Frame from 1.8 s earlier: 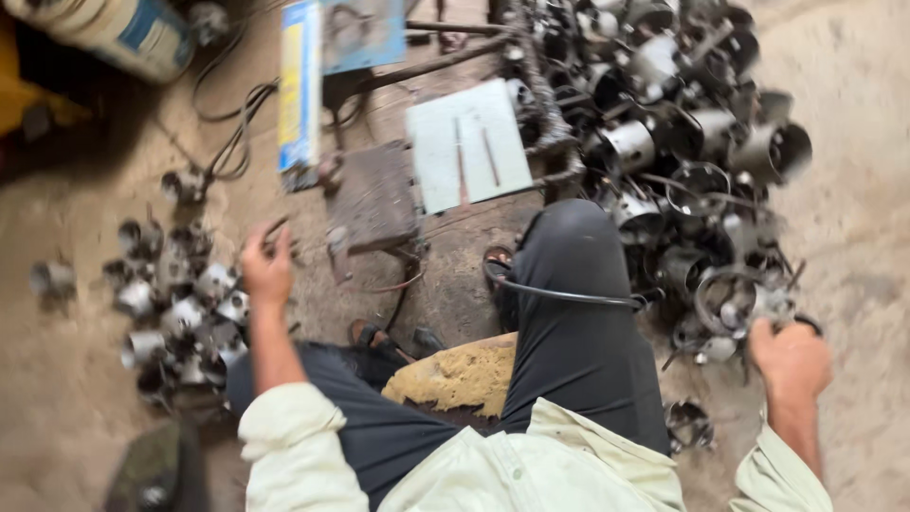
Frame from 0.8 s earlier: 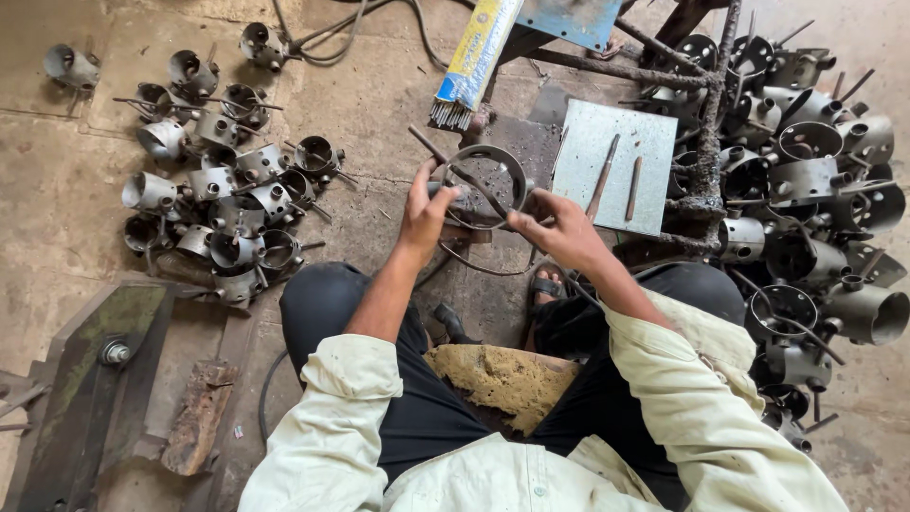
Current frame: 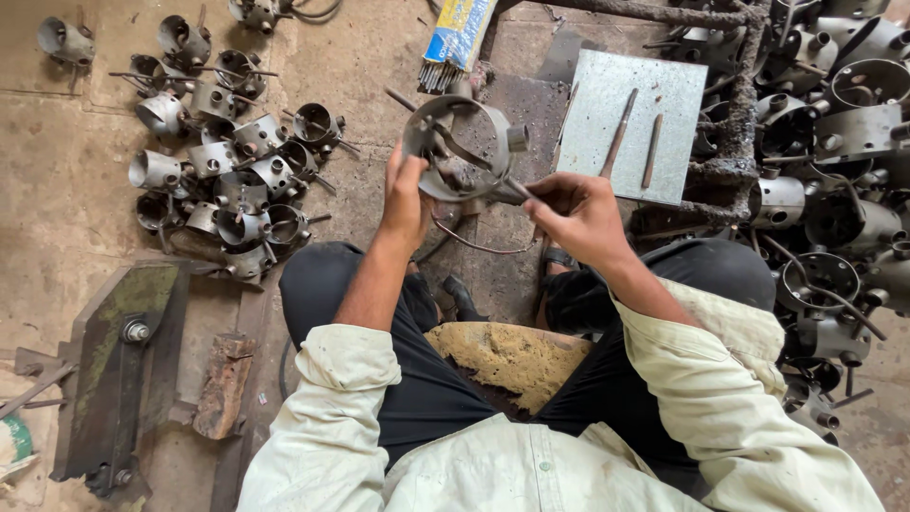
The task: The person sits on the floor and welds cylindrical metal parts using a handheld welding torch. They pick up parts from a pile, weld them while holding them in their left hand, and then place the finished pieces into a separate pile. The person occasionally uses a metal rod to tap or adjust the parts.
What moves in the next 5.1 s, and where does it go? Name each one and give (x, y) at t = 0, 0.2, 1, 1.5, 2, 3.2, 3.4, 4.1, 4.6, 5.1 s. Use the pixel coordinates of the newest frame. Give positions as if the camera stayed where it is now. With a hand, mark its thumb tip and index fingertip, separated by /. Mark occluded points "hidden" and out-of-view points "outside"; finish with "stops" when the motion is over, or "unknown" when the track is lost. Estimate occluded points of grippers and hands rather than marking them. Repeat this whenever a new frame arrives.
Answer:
perforated steel cylinder with side sockets: (459, 149) (483, 173) (476, 196) (476, 173) (456, 184) (450, 169) (446, 170) (452, 182) (443, 169) (446, 180)
bent metal rod: (446, 138) (441, 136) (491, 152) (513, 145) hidden hidden hidden (441, 176) (436, 169) (443, 177)
flat-tipped metal chisel: (619, 137) (619, 137) (619, 137) (619, 137) (637, 129) (516, 171) (516, 168) (604, 184) (546, 199) (534, 196)
left hand: (422, 160)/(432, 137) (456, 187)/(423, 128) (451, 203)/(444, 143) (480, 238)/(449, 125) (427, 207)/(450, 141) (435, 201)/(433, 123) (430, 205)/(432, 126) (401, 154)/(409, 138) (399, 169)/(402, 129) (400, 168)/(397, 117)
right hand: (528, 203)/(526, 192) (537, 208)/(530, 179) (509, 250)/(518, 171) (499, 227)/(505, 199) (625, 147)/(652, 138) (499, 179)/(503, 169) (494, 176)/(494, 169) (582, 182)/(589, 173) (532, 197)/(549, 184) (505, 179)/(514, 173)

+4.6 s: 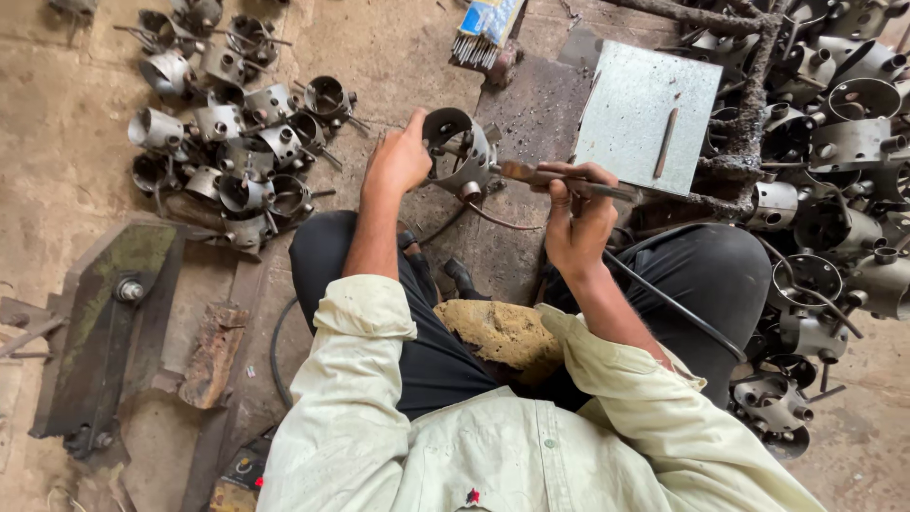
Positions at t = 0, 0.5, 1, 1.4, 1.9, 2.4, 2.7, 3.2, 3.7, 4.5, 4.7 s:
perforated steel cylinder with side sockets: (458, 152) (459, 164) (459, 168) (450, 155) (456, 156) (453, 130) (445, 139) (446, 140) (447, 143) (448, 131) (446, 133)
bent metal rod: (451, 152) (456, 161) (461, 166) (465, 169) (471, 186) (456, 149) (450, 153) (452, 152) (453, 148) (445, 137) (444, 138)
flat-tipped metal chisel: (566, 181) (549, 180) (550, 177) (618, 119) (618, 130) stops
black welding torch with electrode: hidden hidden hidden hidden hidden hidden hidden outside (635, 271) (558, 269) (556, 268)
left hand: (416, 148)/(421, 109) (415, 148)/(416, 98) (413, 149)/(417, 105) (440, 131)/(417, 103) (465, 173)/(439, 103) (467, 156)/(426, 88) (456, 178)/(411, 95) (445, 186)/(420, 94) (445, 184)/(417, 90) (447, 181)/(414, 81) (448, 180)/(414, 79)
right hand: (554, 177)/(571, 166) (531, 157)/(540, 152) (530, 152)/(538, 149) (634, 97)/(644, 82) (725, 156)/(732, 152) (743, 351)/(705, 356) (734, 346)/(706, 344) outside (587, 284)/(662, 250) (530, 295)/(585, 238) (528, 296)/(581, 238)

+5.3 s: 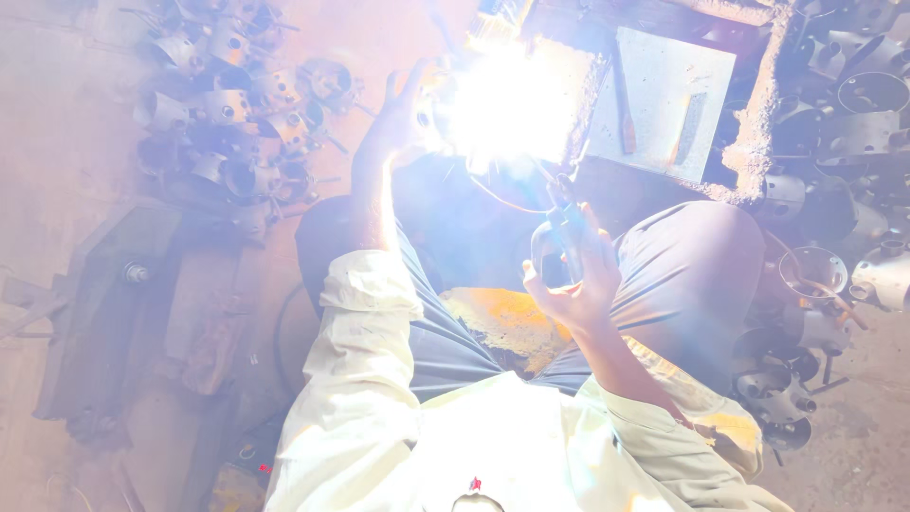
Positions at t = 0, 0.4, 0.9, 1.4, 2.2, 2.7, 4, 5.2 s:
left hand: (444, 140)/(434, 58) (449, 155)/(421, 55) (450, 157)/(421, 56) (447, 153)/(425, 61) (446, 158)/(418, 59) (449, 159)/(421, 59) (445, 157)/(420, 63) (453, 156)/(424, 61)
right hand: (533, 263)/(573, 210) (537, 264)/(590, 207) (534, 263)/(586, 202) (532, 262)/(585, 202) (539, 264)/(592, 203) (539, 265)/(590, 202) (546, 259)/(609, 202) (534, 263)/(584, 203)

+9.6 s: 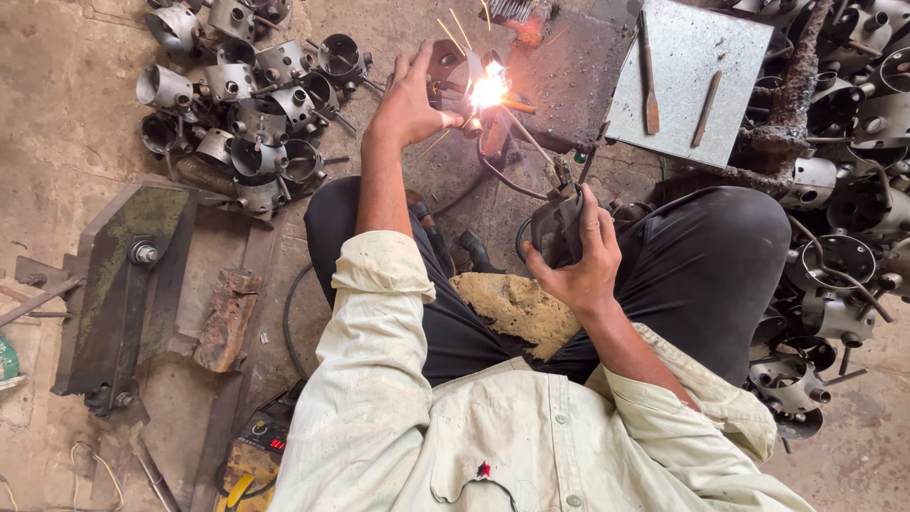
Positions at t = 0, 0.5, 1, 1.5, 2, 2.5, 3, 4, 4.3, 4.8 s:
perforated steel cylinder with side sockets: (461, 82) (458, 83) (460, 83) (460, 85) (460, 85) (463, 86) (461, 88) (498, 110) (504, 108) (508, 124)
bent metal rod: (466, 91) (466, 91) (467, 90) (467, 92) (467, 93) (467, 94) (484, 96) (522, 99) (519, 101) (510, 103)
black welding torch with electrode: (563, 219) (565, 220) (560, 219) (560, 219) (562, 222) (560, 221) (560, 219) (716, 204) stops
left hand: (457, 124)/(425, 35) (456, 124)/(423, 37) (455, 124)/(424, 37) (453, 123)/(426, 39) (457, 125)/(423, 36) (448, 118)/(426, 35) (441, 115)/(429, 46) (504, 86)/(446, 88) (484, 78)/(471, 64) (464, 118)/(461, 96)
right hand: (530, 243)/(588, 181) (536, 241)/(595, 185) (533, 245)/(587, 183) (527, 242)/(584, 181) (534, 246)/(590, 186) (531, 244)/(585, 184) (527, 241)/(583, 182) (652, 225)/(752, 204) stops

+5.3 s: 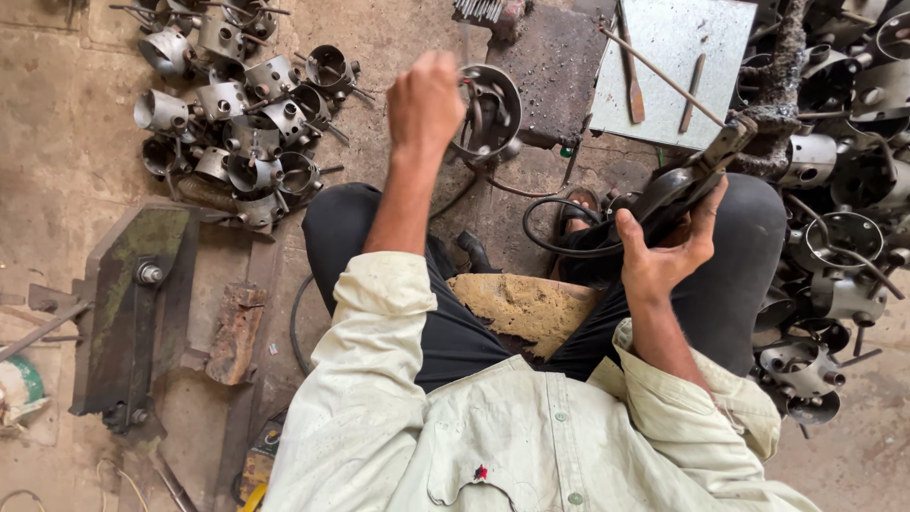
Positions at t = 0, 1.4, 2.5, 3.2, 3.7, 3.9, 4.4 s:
perforated steel cylinder with side sockets: (482, 114) (449, 91) (449, 87) (452, 86) (458, 89) (449, 90) (152, 3)
bent metal rod: (471, 97) (501, 90) hidden (510, 85) (504, 77) (496, 78) hidden
black welding torch with electrode: (685, 182) (562, 223) (553, 219) (584, 220) (606, 224) (697, 204) (770, 313)
left hand: (445, 71)/(447, 75) (414, 97)/(400, 71) (411, 73)/(404, 73) (407, 60)/(407, 72) (460, 75)/(402, 76) (455, 78)/(401, 87) outside/(168, 52)
right hand: (624, 209)/(724, 172) (530, 249)/(586, 206) (524, 244)/(576, 202) (538, 236)/(613, 204) (556, 231)/(645, 202) (659, 217)/(744, 195) (804, 328)/(768, 307)

